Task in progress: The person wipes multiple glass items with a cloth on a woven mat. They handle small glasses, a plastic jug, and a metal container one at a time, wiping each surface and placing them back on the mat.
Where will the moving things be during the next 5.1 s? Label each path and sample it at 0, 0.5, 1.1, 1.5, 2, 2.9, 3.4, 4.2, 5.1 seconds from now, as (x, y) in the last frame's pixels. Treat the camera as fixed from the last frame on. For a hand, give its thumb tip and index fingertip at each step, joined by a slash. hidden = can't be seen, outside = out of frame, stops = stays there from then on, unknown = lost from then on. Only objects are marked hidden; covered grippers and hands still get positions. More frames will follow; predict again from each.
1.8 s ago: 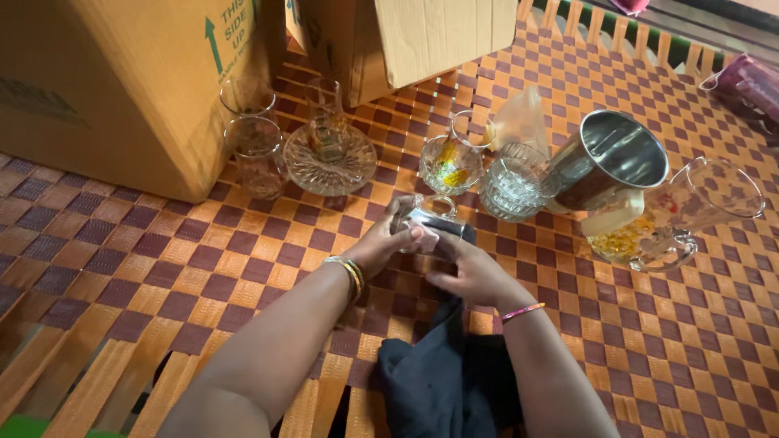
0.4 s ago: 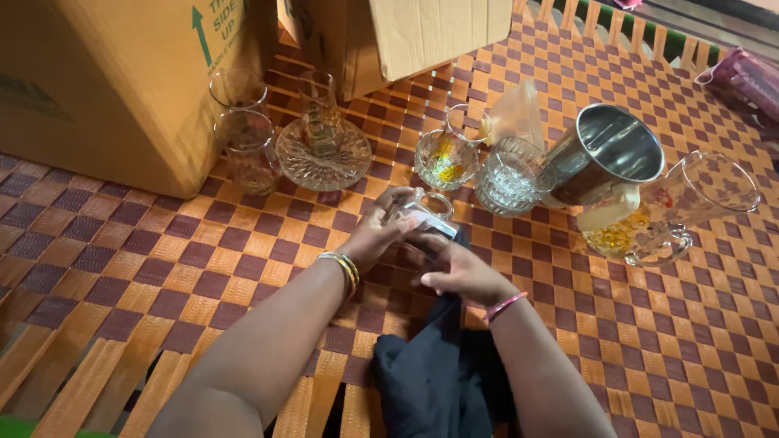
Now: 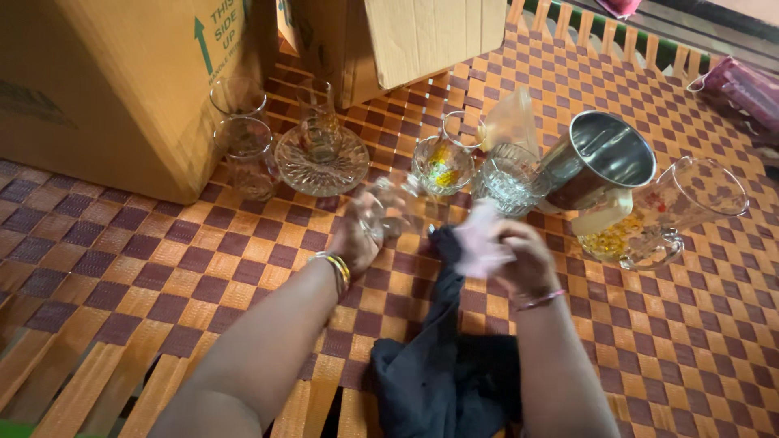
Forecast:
black cloth with pink end: (441, 347) (438, 352) (439, 360) (434, 359) (438, 367) (434, 360) (436, 360) (431, 357) (437, 375)
small glass mug with handle: (396, 211) (402, 219) (420, 226) (412, 241) (390, 250) (322, 210) (329, 209) stops
drinking glass with yellow print: (452, 148) (452, 148) (452, 148) (452, 148) (452, 148) (452, 148) (452, 148) (453, 118) (410, 212)
left hand: (365, 193)/(392, 191) (380, 203)/(398, 192) (394, 205)/(413, 197) (396, 228)/(410, 216) (386, 247)/(396, 226) (303, 246)/(296, 203) (452, 216)/(441, 181) (479, 140)/(450, 102) (390, 205)/(426, 216)
right hand: (512, 239)/(486, 220) (435, 267)/(432, 230) (428, 267)/(416, 233) (432, 263)/(423, 243) (430, 258)/(443, 236) (438, 241)/(440, 226) (477, 225)/(464, 222) (496, 226)/(488, 218) (399, 288)/(406, 287)

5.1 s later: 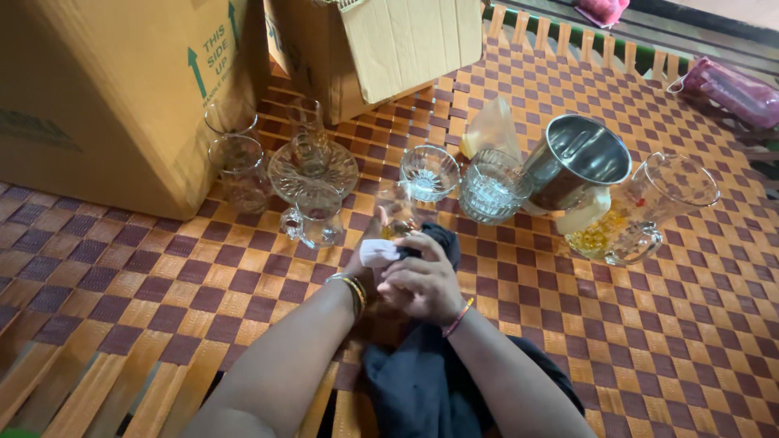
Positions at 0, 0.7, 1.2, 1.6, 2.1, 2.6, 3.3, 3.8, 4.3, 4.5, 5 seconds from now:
drinking glass with yellow print: (396, 215) (392, 221) (399, 231) (387, 213) (419, 237) (401, 226) (413, 224) (388, 201) (404, 219) (407, 219) (394, 211)
left hand: (375, 209)/(411, 217) (371, 204)/(400, 203) (384, 206)/(407, 202) (363, 206)/(405, 213) (400, 212)/(417, 208) (394, 209)/(402, 199) (391, 210)/(416, 199) (369, 208)/(399, 211) (384, 203)/(416, 207) (386, 206)/(410, 203) (369, 205)/(404, 211)
right hand: (381, 285)/(387, 284) (400, 256)/(407, 246) (421, 236)/(429, 201) (382, 267)/(371, 241) (437, 229)/(456, 198) (402, 235)/(409, 195) (432, 233)/(451, 195) (397, 265)/(377, 240) (416, 240)/(423, 206) (416, 236)/(425, 198) (403, 259)/(385, 247)

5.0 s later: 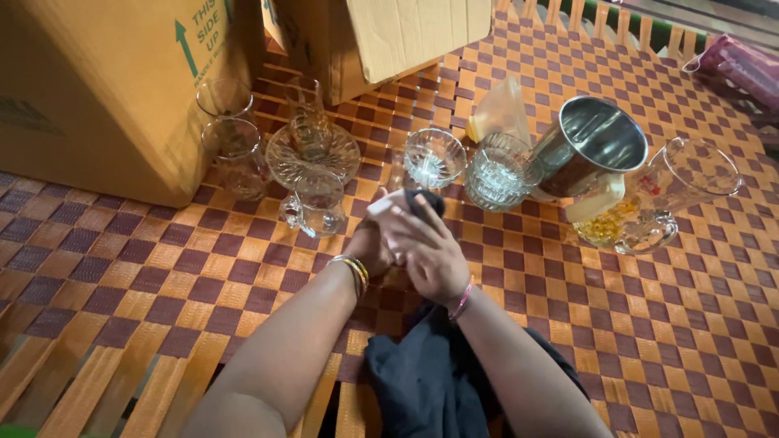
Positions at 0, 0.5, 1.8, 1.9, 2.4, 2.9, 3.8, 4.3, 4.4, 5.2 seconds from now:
black cloth with pink end: (424, 361) (426, 358) (429, 355) (431, 355) (430, 342) (430, 338) (429, 345) (431, 346) (430, 344) (427, 355)
drinking glass with yellow print: (400, 201) (421, 211) (439, 200) (445, 205) (332, 120) (222, 211) (256, 203) stops
small cut-glass bowl: (433, 158) (433, 158) (433, 158) (433, 158) (433, 158) (433, 158) (433, 158) (433, 158) (439, 162) (432, 210)
left hand: (375, 194)/(411, 201) (395, 202)/(420, 203) (457, 240)/(429, 180) (462, 246)/(436, 186) (337, 180)/(333, 92) (212, 252)/(240, 196) (215, 243)/(218, 177) (428, 186)/(439, 173) (433, 187)/(447, 163) (394, 180)/(411, 181)
right hand: (411, 253)/(392, 240) (442, 223)/(443, 191) (473, 210)/(441, 196) (463, 213)/(430, 202) (439, 230)/(431, 220) (444, 223)/(442, 211) (445, 221)/(442, 204) (472, 218)/(466, 206) (477, 216)/(468, 203) (471, 215)/(471, 190)

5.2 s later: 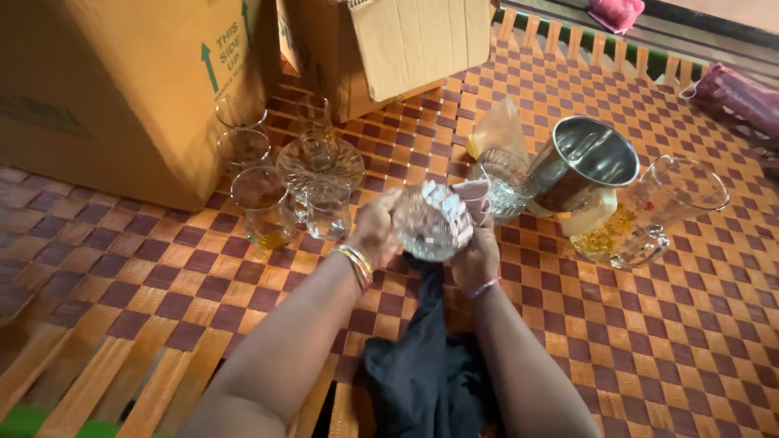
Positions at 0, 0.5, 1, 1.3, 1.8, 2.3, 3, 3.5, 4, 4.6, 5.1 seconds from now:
small cut-glass bowl: (432, 221) (423, 219) (424, 223) (414, 221) (408, 217) (448, 203) (445, 213) (449, 235) (461, 199) (451, 195) (438, 217)
left hand: (395, 190)/(410, 192) (400, 204)/(436, 212) (393, 202)/(425, 207) (378, 196)/(417, 202) (374, 190)/(424, 201) (403, 196)/(428, 187) (440, 245)/(455, 223) (440, 231)/(460, 224) (446, 239)/(460, 224) (443, 236)/(453, 212) (397, 192)/(411, 191)
right hand: (465, 222)/(466, 200) (405, 260)/(412, 226) (410, 242)/(409, 237) (456, 220)/(467, 204) (410, 254)/(410, 230) (498, 209)/(496, 197) (457, 222)/(463, 197) (494, 211)/(472, 190) (474, 222)/(439, 204) (460, 233)/(449, 209) (483, 214)/(457, 201)

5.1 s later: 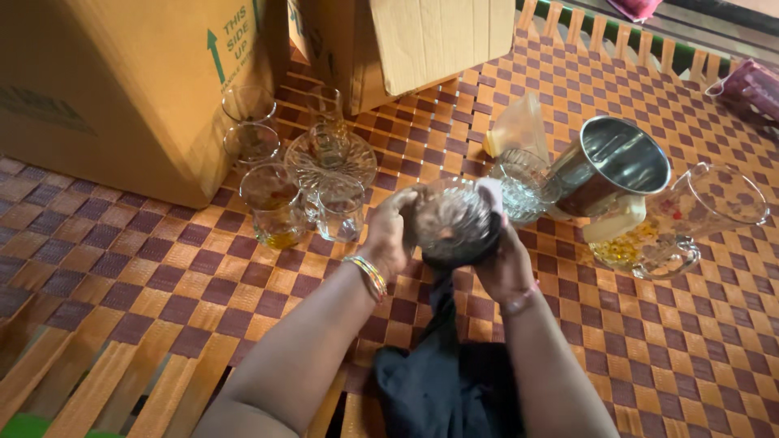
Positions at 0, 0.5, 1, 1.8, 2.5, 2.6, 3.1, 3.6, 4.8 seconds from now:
black cloth with pink end: (436, 361) (435, 364) (433, 371) (433, 368) (437, 369) (433, 370) (448, 371) (444, 351) (441, 346)
small cut-glass bowl: (453, 219) (434, 215) (428, 221) (433, 223) (437, 218) (429, 222) (463, 247) (444, 167) (353, 165)
left hand: (412, 193)/(427, 192) (417, 189)/(448, 189) (409, 193)/(452, 204) (426, 211)/(441, 193) (449, 232)/(430, 185) (447, 226)/(422, 175) (460, 220)/(442, 223) (442, 169)/(442, 161) (391, 171)/(386, 167)
right hand: (504, 219)/(475, 204) (441, 254)/(442, 235) (410, 279)/(428, 222) (426, 278)/(424, 236) (439, 261)/(438, 227) (442, 261)/(437, 237) (503, 257)/(486, 219) (475, 225)/(472, 213) (464, 228)/(464, 211)

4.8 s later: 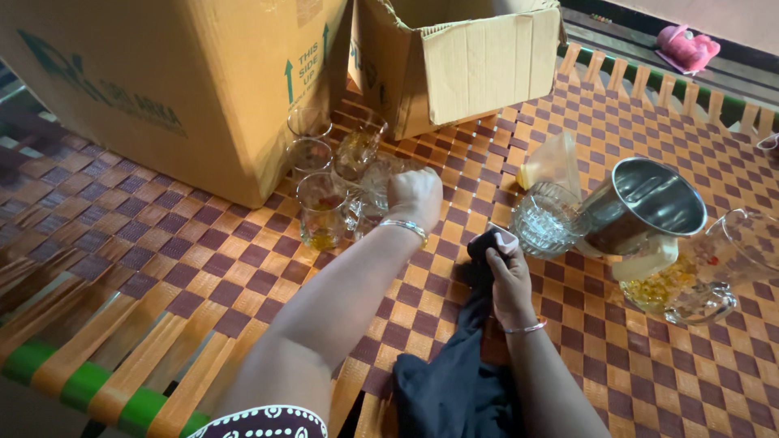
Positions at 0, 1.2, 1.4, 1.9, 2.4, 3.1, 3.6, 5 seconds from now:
black cloth with pink end: (460, 363) (453, 373) (455, 376) (457, 376) (454, 368) (447, 380) (447, 382) (453, 381)
small cut-glass bowl: (549, 214) (549, 214) (544, 209) (563, 182) (485, 230) (459, 242) (459, 247) (474, 216)
left hand: (426, 191)/(421, 187) (532, 217)/(549, 194) (525, 223)/(547, 212) (538, 194)/(545, 192) (447, 202)/(461, 201) (445, 210)/(476, 225) (446, 218)/(471, 223) (450, 217)/(471, 216)
right hand: (491, 250)/(492, 234) (493, 248)/(495, 243) (494, 250)/(495, 240) (506, 248)/(505, 235) (499, 259)/(502, 228) (432, 276)/(457, 241) (470, 286)/(463, 245) (445, 278)/(447, 256)

